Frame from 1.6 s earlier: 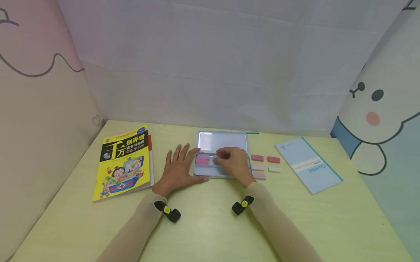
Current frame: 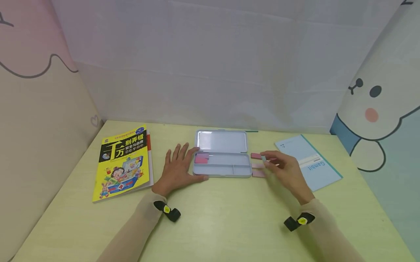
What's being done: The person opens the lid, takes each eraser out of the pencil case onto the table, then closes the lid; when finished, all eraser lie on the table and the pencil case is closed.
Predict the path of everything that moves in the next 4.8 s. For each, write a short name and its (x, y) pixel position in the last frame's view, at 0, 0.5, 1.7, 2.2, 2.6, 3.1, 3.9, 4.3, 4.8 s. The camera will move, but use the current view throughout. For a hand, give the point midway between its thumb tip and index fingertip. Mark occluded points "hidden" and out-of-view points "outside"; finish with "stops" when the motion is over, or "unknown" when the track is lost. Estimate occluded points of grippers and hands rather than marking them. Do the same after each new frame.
light blue eraser: (264, 159) (277, 167) (273, 176) stops
right hand: (261, 158) (276, 167) (272, 171) (251, 160) (230, 158) (211, 158) (205, 161) (204, 161) (207, 157)

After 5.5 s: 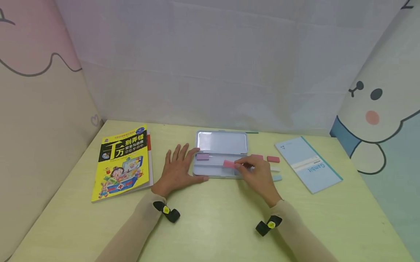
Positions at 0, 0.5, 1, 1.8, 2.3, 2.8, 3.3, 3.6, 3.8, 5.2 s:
pink eraser: (230, 164) (246, 177) (257, 186) stops
right hand: (235, 165) (252, 177) (262, 183) (264, 180) (251, 171) (229, 163) (214, 162) (208, 161) (206, 161) (201, 157)

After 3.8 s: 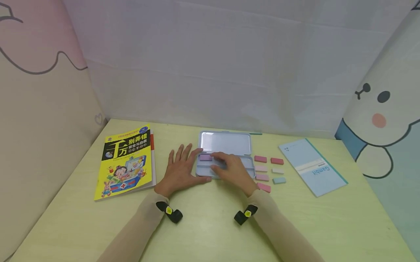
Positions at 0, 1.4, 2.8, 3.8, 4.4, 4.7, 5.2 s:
purple eraser: (205, 157) (204, 157) (248, 163) (279, 181) (283, 189) stops
right hand: (209, 161) (204, 157) (249, 163) (280, 181) (284, 189) stops

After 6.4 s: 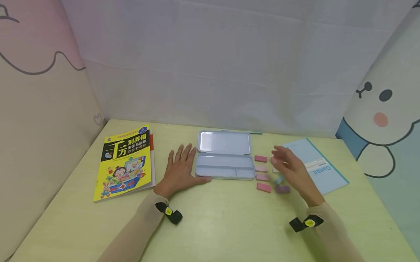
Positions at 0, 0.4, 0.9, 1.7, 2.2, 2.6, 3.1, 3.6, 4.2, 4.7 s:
right hand: (272, 153) (264, 145) (257, 146) (251, 141) (251, 140) (253, 140) (255, 146) (253, 152) (249, 161) (247, 167)

